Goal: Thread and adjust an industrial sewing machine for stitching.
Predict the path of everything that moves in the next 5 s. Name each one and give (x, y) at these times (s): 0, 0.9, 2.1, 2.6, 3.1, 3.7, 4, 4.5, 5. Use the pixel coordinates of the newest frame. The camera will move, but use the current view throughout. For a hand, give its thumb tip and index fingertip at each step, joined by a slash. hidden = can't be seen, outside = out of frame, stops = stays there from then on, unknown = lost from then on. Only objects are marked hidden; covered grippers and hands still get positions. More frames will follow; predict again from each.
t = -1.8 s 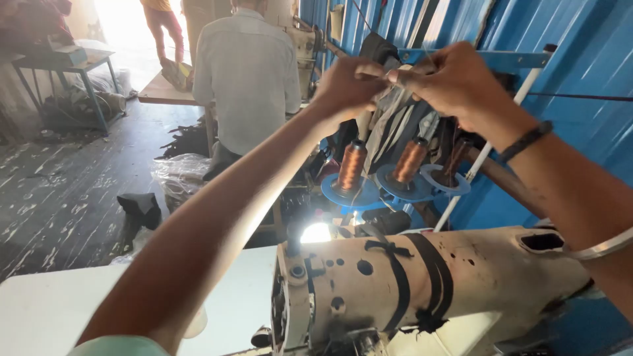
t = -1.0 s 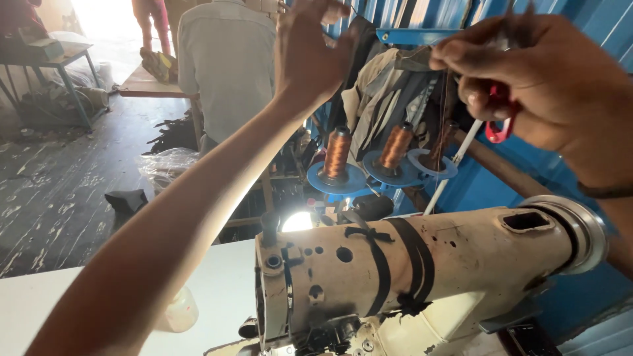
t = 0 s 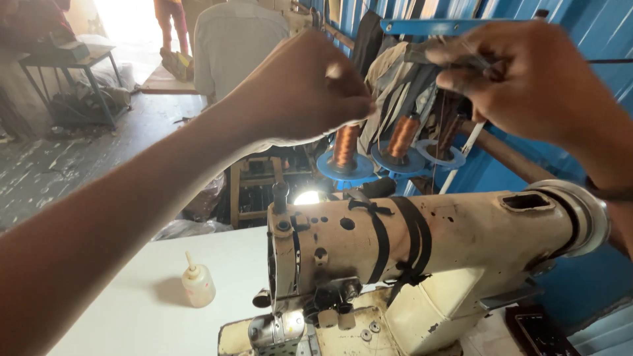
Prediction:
red-handled thread snips: (485, 65) (491, 160) (488, 165) (476, 172) (473, 181) (452, 186) (448, 188) (456, 176) (479, 196)
brown sewing thread: (438, 79) (427, 180) (429, 179) (423, 179) (424, 185) (406, 192) (403, 197) (426, 170) (415, 202)
left hand: (371, 107)/(360, 107) (397, 195)/(407, 201) (408, 189)/(407, 188) (391, 197)/(394, 197) (383, 189)/(382, 190) (390, 174)/(388, 174) (378, 185)/(377, 157) (424, 188)/(379, 198) (394, 203)/(382, 210)
right hand: (446, 90)/(447, 71) (438, 184)/(430, 178) (440, 177)/(441, 173) (436, 184)/(436, 181) (438, 197)/(435, 184) (424, 208)/(408, 193) (426, 213)/(402, 194) (436, 193)/(417, 173) (432, 211)/(422, 200)

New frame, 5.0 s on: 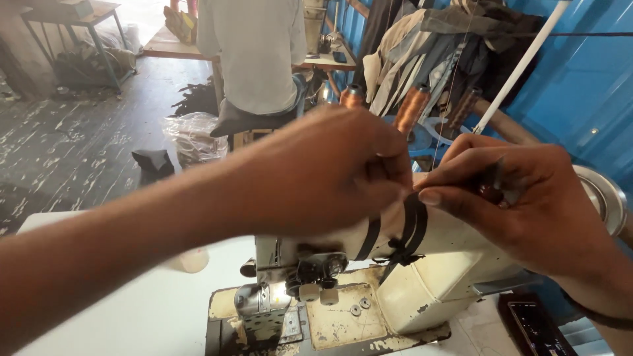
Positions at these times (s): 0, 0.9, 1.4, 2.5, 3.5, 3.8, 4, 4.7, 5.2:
red-handled thread snips: (490, 186) (443, 290) (428, 300) (421, 295) (415, 308) (408, 304) hidden hidden hidden
brown sewing thread: (415, 190) (379, 272) (363, 277) (357, 269) (351, 274) (343, 273) (343, 271) (347, 268) (319, 277)
left hand: (390, 190)/(377, 197) (349, 305)/(332, 274) (344, 295)/(333, 289) (316, 301)/(311, 273) (321, 301)/(312, 280) (322, 300)/(317, 274) (315, 295)/(319, 268) (336, 265)/(347, 259) (306, 294)/(305, 282)
right hand: (434, 201)/(424, 188) (393, 284)/(391, 274) (374, 295)/(368, 276) (378, 277)/(380, 264) (367, 286)/(369, 271) (358, 286)/(357, 268) (358, 282)/(356, 263) (356, 281)/(353, 260) (336, 301)/(330, 264)

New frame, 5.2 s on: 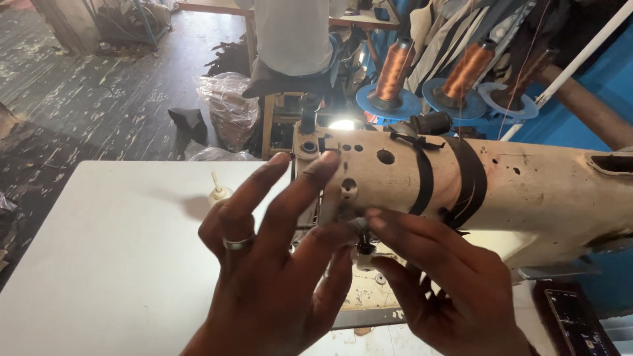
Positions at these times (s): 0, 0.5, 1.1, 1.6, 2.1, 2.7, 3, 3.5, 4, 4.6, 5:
brown sewing thread: (364, 233) (358, 251) (365, 255) (367, 253) (362, 253) (351, 257) (349, 264) (352, 269) (359, 247) (364, 253) (369, 255)
left hand: (349, 250)/(349, 237) (344, 276)/(337, 268) (341, 275)/(346, 258) (333, 277)/(361, 256) (332, 272)/(362, 249) (324, 263)/(331, 244) (346, 256)/(340, 253) (357, 260)/(353, 257) (329, 243)/(328, 236) (325, 244)/(315, 244) (325, 248)/(330, 230)
right hand: (380, 261)/(379, 221) (361, 274)/(362, 257) (364, 268)/(369, 261) (368, 275)/(371, 257) (364, 276)/(371, 268) (354, 290)/(356, 275) (351, 296)/(350, 278) (358, 291)/(363, 278) (373, 269)/(380, 248) (378, 274)/(381, 254) (384, 276)/(385, 258)

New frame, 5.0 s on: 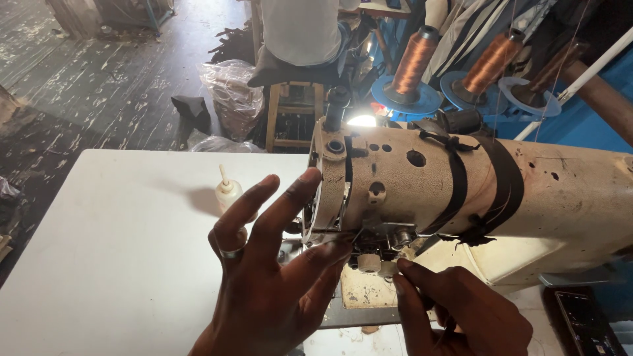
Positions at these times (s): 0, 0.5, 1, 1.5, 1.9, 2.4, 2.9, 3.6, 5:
brown sewing thread: (390, 263) (362, 276) (362, 279) (362, 278) (377, 268) (404, 251) (393, 260) (407, 249) (376, 281)
left hand: (345, 256)/(352, 238) (358, 273)/(359, 266) (367, 269)/(369, 262) (368, 268)/(364, 267) (367, 285)/(351, 272) (354, 279)/(352, 250) (351, 280)/(343, 249) (357, 282)/(346, 251) (352, 292)/(347, 265)
right hand: (402, 283)/(404, 264) (369, 300)/(377, 281) (363, 297)/(370, 284) (364, 298)/(369, 281) (381, 290)/(387, 274) (405, 266)/(418, 257) (387, 275)/(397, 264) (404, 263)/(417, 254) (369, 309)/(376, 295)

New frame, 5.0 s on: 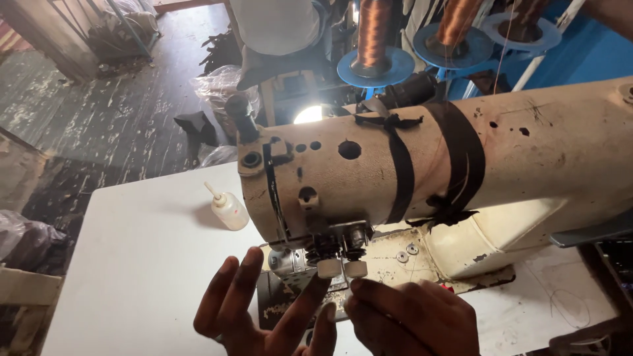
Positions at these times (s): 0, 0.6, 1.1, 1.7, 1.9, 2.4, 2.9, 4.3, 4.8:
red-handled thread snips: hidden hidden hidden (457, 284) (461, 287) (449, 298) hidden hidden hidden
brown sewing thread: (349, 288) (348, 301) (360, 266) (392, 232) (393, 235) (390, 251) (373, 290) hidden (361, 300)
left hand: (324, 305)/(315, 277) (330, 291)/(325, 273) (334, 296)/(327, 272) (330, 283)/(315, 241) (331, 272)/(325, 243) (304, 242)/(215, 165) (313, 248)/(216, 164) (357, 207)/(335, 74) (427, 205)/(418, 99)
right hand: (348, 318)/(348, 305) (369, 315)/(365, 293) (380, 287)/(375, 265) (402, 247)/(417, 226) (405, 250)/(419, 231) (401, 267)/(410, 260) (409, 312)/(401, 292) unknown

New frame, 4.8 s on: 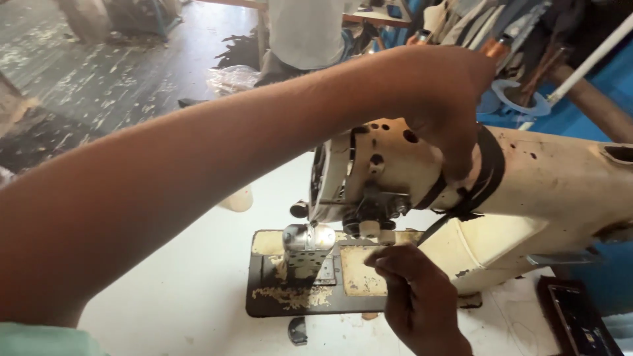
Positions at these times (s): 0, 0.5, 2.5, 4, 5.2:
brown sewing thread: (370, 263) (372, 267) (406, 235) (433, 250) (412, 255)
left hand: (448, 180)/(452, 106) (451, 178)/(451, 118) (453, 190)/(451, 130) (393, 221)/(395, 199) (408, 227)/(414, 198)
right hand: (390, 267)/(381, 261) (397, 271)/(388, 271) (444, 286)/(433, 292) (443, 258)/(455, 255) (422, 288)/(422, 258)

